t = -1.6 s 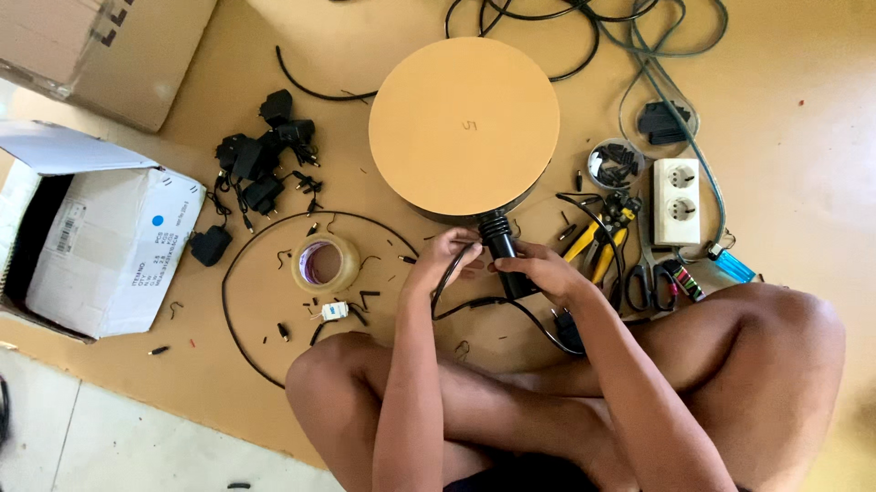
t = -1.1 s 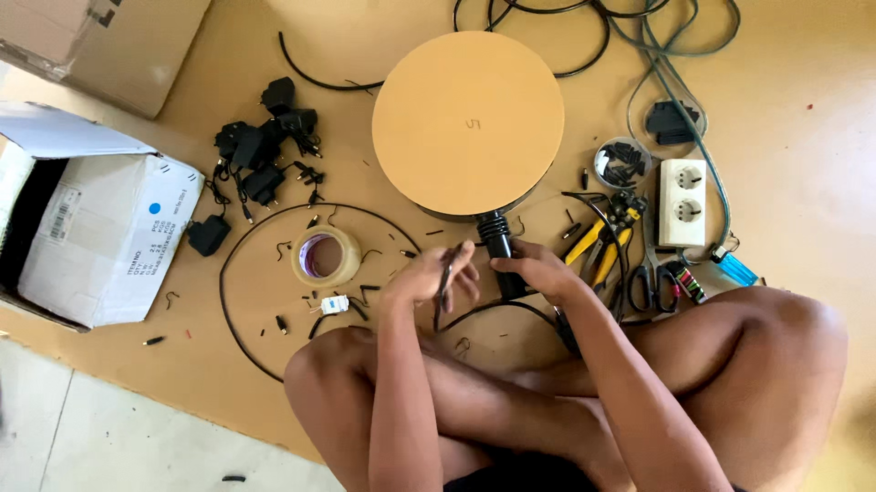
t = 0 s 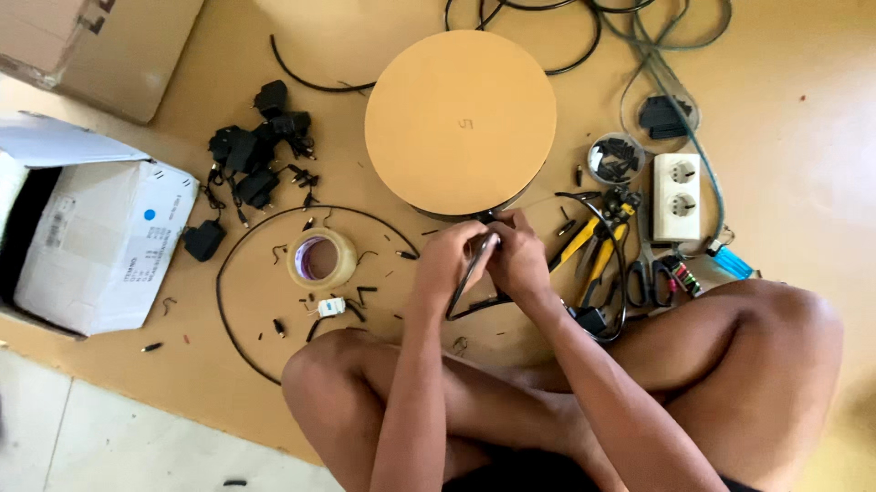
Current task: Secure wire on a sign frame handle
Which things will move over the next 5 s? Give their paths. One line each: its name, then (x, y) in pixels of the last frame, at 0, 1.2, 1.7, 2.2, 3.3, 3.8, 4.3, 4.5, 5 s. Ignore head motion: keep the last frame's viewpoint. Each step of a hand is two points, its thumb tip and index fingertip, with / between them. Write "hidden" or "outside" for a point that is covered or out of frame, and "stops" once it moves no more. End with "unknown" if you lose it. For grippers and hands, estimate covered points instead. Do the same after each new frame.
black cable with power adapter: (465, 277) (523, 274) (527, 270) (537, 268) (543, 297) (525, 301) (494, 305) (508, 234) (424, 258)
left hand: (487, 243)/(486, 240) (480, 227)/(498, 234) (491, 227)/(505, 236) (485, 231)/(504, 233) (487, 224)/(489, 244) (484, 216)/(485, 238) (471, 218)/(499, 233) (469, 215)/(508, 228) (482, 224)/(515, 219)
right hand: (485, 244)/(483, 234) (494, 226)/(497, 227) (496, 228)/(498, 225) (502, 224)/(502, 226) (530, 217)/(518, 212) (509, 226)/(511, 222) (504, 236)/(501, 225) (504, 233)/(500, 222) (511, 244)/(503, 242)

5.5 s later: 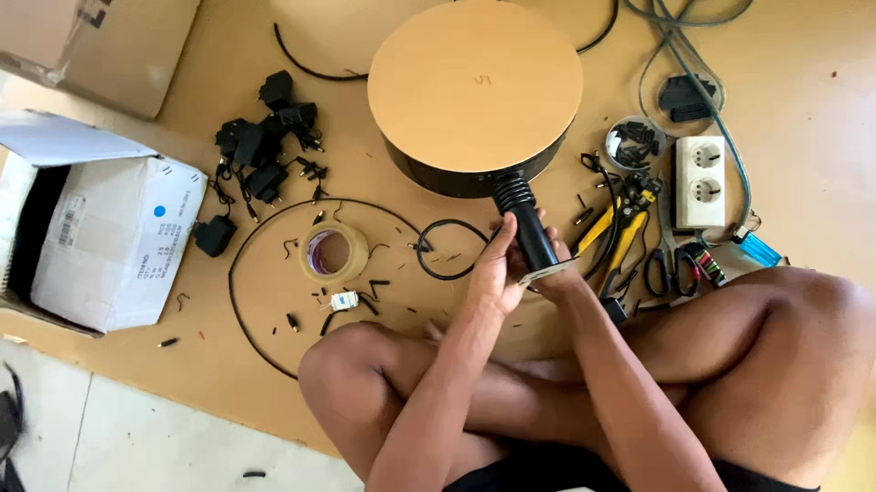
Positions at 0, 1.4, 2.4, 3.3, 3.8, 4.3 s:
black cable with power adapter: (430, 232) (408, 220) (412, 219) (417, 217) (463, 207) (469, 214)
left hand: (510, 216)/(531, 213) (508, 230)/(503, 233) (501, 232)/(498, 228) (500, 235)/(493, 230) (514, 251)/(508, 239) (508, 254)/(496, 238)
right hand: (512, 245)/(513, 230) (509, 247)/(506, 218) (494, 224)/(485, 203) (495, 227)/(480, 209) (502, 246)/(482, 224) (504, 243)/(491, 231)

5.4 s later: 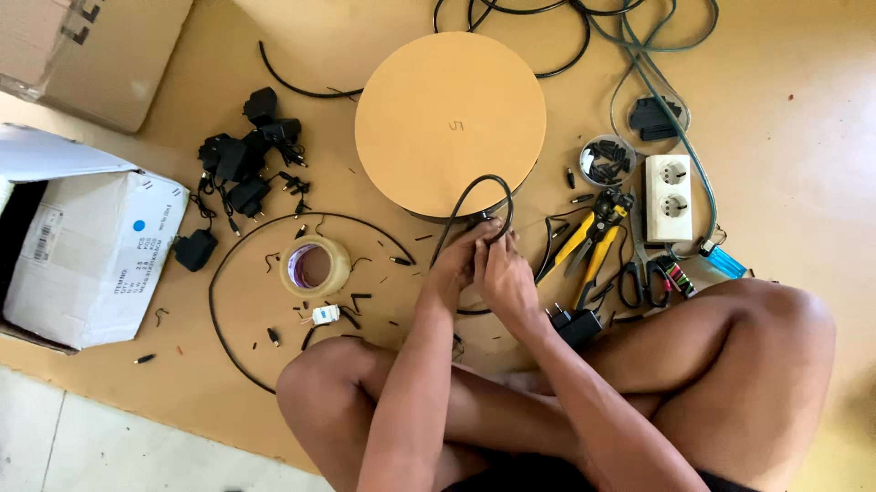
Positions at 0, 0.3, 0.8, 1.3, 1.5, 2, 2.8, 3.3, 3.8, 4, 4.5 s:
left hand: (496, 216)/(504, 223) (505, 221)/(505, 229) (497, 219)/(503, 226) (503, 241)/(490, 235) (499, 226)/(489, 229) (495, 215)/(496, 227) (499, 217)/(496, 232) (481, 244)/(471, 235) (480, 255)/(480, 219) (482, 252)/(480, 221) (477, 258)/(464, 234)
right hand: (477, 245)/(486, 232) (484, 243)/(495, 243) (481, 236)/(491, 231) (480, 241)/(494, 228) (481, 241)/(493, 233) (483, 239)/(494, 236) (489, 244)/(500, 232) (494, 253)/(504, 251) (489, 247)/(503, 247) (489, 246)/(504, 251) (496, 245)/(505, 251)

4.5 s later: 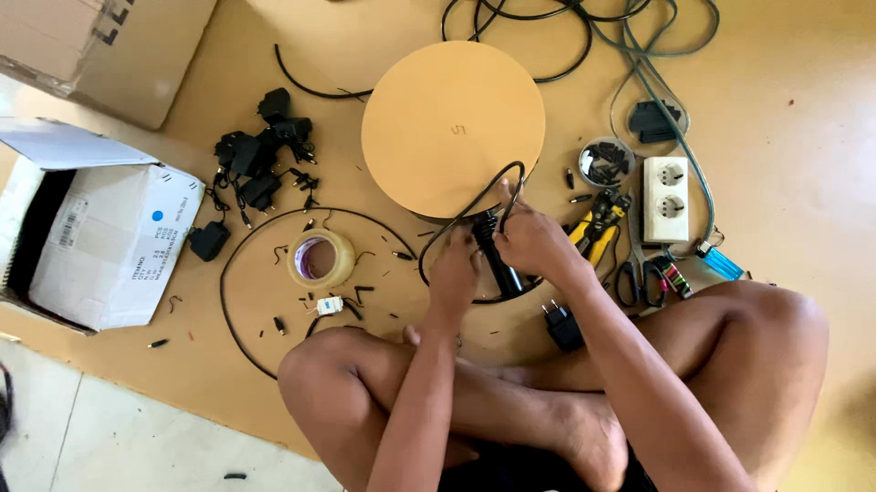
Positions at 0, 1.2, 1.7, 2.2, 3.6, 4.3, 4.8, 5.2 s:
black cable with power adapter: (482, 194) (491, 182) (479, 187) (517, 194) (520, 206) (502, 224) (498, 232) (500, 248)
left hand: (475, 253)/(464, 230) (490, 235)/(505, 246) (482, 237)/(501, 251) (473, 236)/(487, 252) (424, 223)/(426, 225) (461, 295)/(464, 308) (459, 294)/(452, 304) (502, 320)/(515, 322)
right hand: (491, 238)/(501, 244) (498, 233)/(494, 223) (516, 219)/(507, 199) (543, 254)/(523, 247) (503, 229)/(501, 235) (502, 229)/(503, 240) (498, 228)/(503, 238) (499, 222)/(502, 235)

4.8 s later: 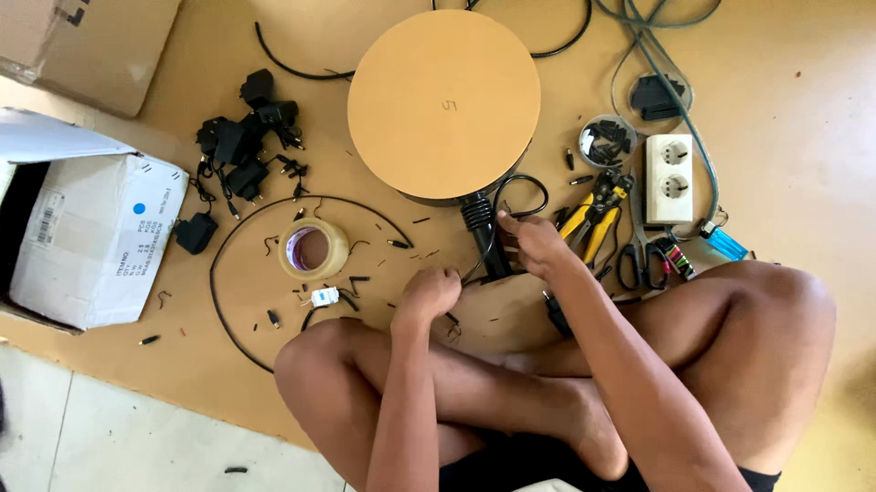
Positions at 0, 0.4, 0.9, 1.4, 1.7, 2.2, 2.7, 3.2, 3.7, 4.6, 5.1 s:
round tan sign with black handle: (445, 109) (444, 107) (442, 109) (443, 109) (445, 107) (434, 104) (428, 105) (427, 103) (429, 102) (436, 98) (433, 95)
black cable with power adapter: (495, 216) (498, 233) (508, 242) (486, 247) (488, 244) (532, 214) (566, 197) (560, 187) (559, 186) (530, 212) (508, 201)
left hand: (456, 282)/(450, 291) (502, 309)/(515, 309) (493, 245)/(487, 239) (490, 218)/(490, 241) (493, 214)/(487, 235) (471, 209)/(472, 234) (465, 203)/(463, 231) (468, 204)/(466, 226) (460, 201)/(476, 226) (464, 222)/(493, 210) (459, 220)/(477, 214)
right hand: (495, 212)/(500, 222) (496, 205)/(500, 219) (495, 216)/(497, 228) (494, 217)/(496, 227) (497, 210)/(499, 239) (542, 237)/(536, 220) (588, 267)/(594, 229) (482, 222)/(477, 213) (479, 221)/(479, 217) (493, 248)/(489, 255) (525, 226)/(517, 213)

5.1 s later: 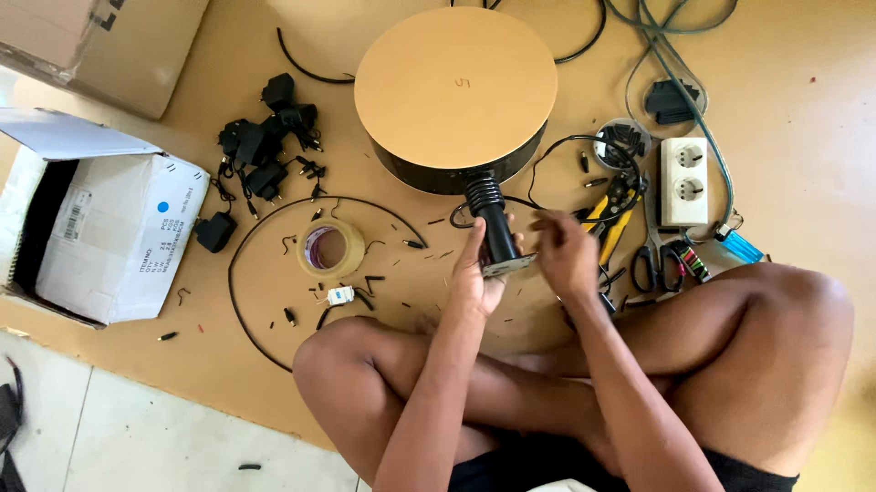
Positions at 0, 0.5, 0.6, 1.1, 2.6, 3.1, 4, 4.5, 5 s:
black cable with power adapter: (527, 204) (547, 207) (548, 209) (549, 208) (526, 237) (536, 267) (413, 256) stops
left hand: (480, 221)/(497, 217) (486, 220)/(500, 219) (486, 220)/(498, 220) (487, 221)/(496, 228) (491, 217)/(481, 215) (487, 219)/(477, 218) (485, 222)/(473, 225) (485, 224)/(476, 229) (483, 234)/(481, 236)
right hand: (544, 229)/(536, 216) (611, 210)/(643, 201) (611, 207)/(640, 201) (614, 205)/(645, 189) (527, 266)/(519, 255) (554, 313)/(573, 279) (506, 295)/(489, 278) (504, 225)/(501, 207) (474, 225)/(475, 220)

